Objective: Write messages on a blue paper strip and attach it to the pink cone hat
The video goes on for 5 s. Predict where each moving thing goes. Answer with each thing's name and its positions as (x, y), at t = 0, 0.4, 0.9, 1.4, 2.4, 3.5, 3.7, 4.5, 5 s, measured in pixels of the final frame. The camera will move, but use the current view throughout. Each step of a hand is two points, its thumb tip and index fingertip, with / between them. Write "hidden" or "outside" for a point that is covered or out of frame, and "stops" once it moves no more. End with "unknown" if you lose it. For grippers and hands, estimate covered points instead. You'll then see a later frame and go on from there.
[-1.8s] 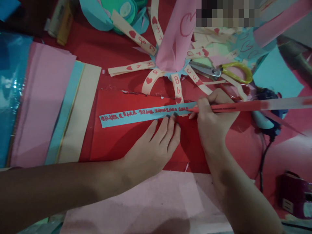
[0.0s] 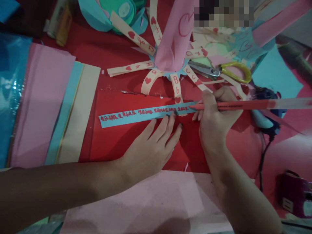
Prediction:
blue paper strip with red writing: (160, 112) (158, 112) (153, 112) (150, 112) (148, 112) (145, 113) stops
red pen with translucent cap: (249, 105) (248, 105) (247, 110) (243, 105) (244, 114) (235, 108) (234, 108) (235, 110) (237, 109)
right hand: (206, 90)/(210, 108) (205, 90)/(210, 109) (204, 90)/(207, 109) (194, 91)/(200, 108) (199, 92)/(194, 112) (189, 93)/(195, 110) (189, 93)/(194, 109) (189, 95)/(193, 113) (190, 94)/(194, 113)

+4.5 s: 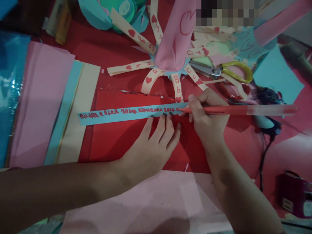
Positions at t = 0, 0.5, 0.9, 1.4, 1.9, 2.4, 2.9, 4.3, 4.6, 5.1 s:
red pen with translucent cap: (237, 110) (239, 109) (239, 109) (242, 109) (241, 109) (241, 112) (242, 111) (247, 107) stops
right hand: (190, 94)/(194, 113) (191, 94)/(195, 113) (190, 95)/(197, 114) (199, 89)/(194, 108) (186, 95)/(195, 114) (188, 95)/(194, 114) (187, 95)/(195, 114) (193, 93)/(204, 113) (193, 95)/(202, 113) (193, 96)/(204, 114)

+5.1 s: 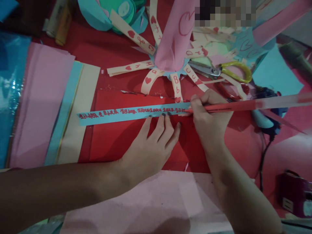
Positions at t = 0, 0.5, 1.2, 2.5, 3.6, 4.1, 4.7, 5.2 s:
blue paper strip with red writing: (144, 112) (144, 113) (144, 112) (144, 112) (144, 112) (142, 112) (136, 114) (133, 112)
red pen with translucent cap: (245, 105) (246, 106) (248, 106) (247, 104) (251, 105) (239, 114) (243, 107) (247, 111)
left hand: (168, 144)/(178, 125) (168, 145)/(178, 125) (168, 144)/(178, 125) (168, 144)/(178, 125) (168, 144)/(178, 125) (167, 143)/(177, 124) (168, 143)/(173, 122) (168, 142)/(171, 119)
right hand: (192, 96)/(204, 114) (194, 98)/(205, 114) (199, 97)/(209, 113) (196, 100)/(207, 115) (209, 88)/(211, 107) (220, 82)/(217, 91) (239, 87)/(229, 77) (232, 83)/(220, 82)

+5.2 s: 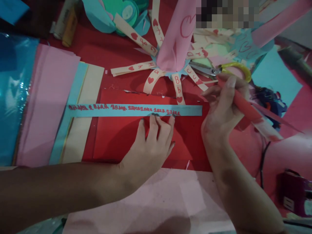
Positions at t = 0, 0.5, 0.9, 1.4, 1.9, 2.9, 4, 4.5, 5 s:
blue paper strip with red writing: (136, 110) (130, 110) (129, 110) (128, 109) (125, 110) stops
red pen with translucent cap: (247, 109) (242, 110) (241, 109) (231, 123) (219, 140) (227, 115) (230, 116) (230, 116) (233, 114)
left hand: (170, 140)/(172, 118) (168, 141)/(165, 117) (168, 141)/(168, 118) (169, 141)/(165, 119) (169, 142)/(159, 119) stops
right hand: (232, 82)/(221, 82) (225, 82)/(213, 81) (224, 82)/(214, 82) (215, 87)/(197, 87) (175, 112)/(182, 118) (182, 99)/(188, 118) (186, 99)/(193, 118) stops

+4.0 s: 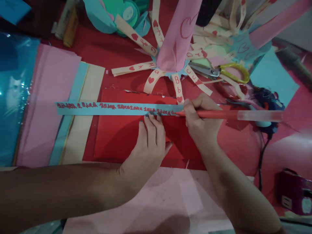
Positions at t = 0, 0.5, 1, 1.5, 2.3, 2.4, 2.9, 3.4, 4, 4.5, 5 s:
red pen with translucent cap: (228, 115) (229, 115) (231, 114) (240, 117) (234, 109) (232, 109) (236, 109) (235, 109) (241, 108) (240, 108) (239, 107)
left hand: (169, 140)/(159, 116) (170, 139)/(160, 116) (169, 140)/(160, 117) (169, 140)/(160, 117) (168, 140)/(166, 118) stops
right hand: (185, 99)/(192, 117) (187, 97)/(192, 115) (186, 97)/(193, 117) (193, 97)/(198, 115) (190, 94)/(195, 112) (189, 95)/(193, 112) (190, 96)/(193, 113) (191, 95)/(195, 112) (195, 93)/(200, 111) (193, 93)/(199, 111) (193, 95)/(199, 112)

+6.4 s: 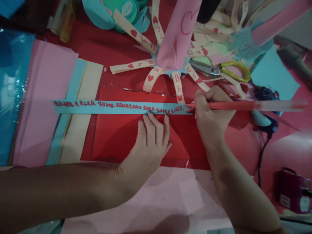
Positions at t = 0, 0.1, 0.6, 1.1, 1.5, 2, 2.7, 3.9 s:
right hand: (198, 91)/(202, 109) (198, 91)/(203, 108) (197, 93)/(204, 111) (201, 92)/(206, 108) (202, 94)/(207, 110) (200, 94)/(207, 109) (203, 95)/(209, 109) (207, 92)/(211, 109)

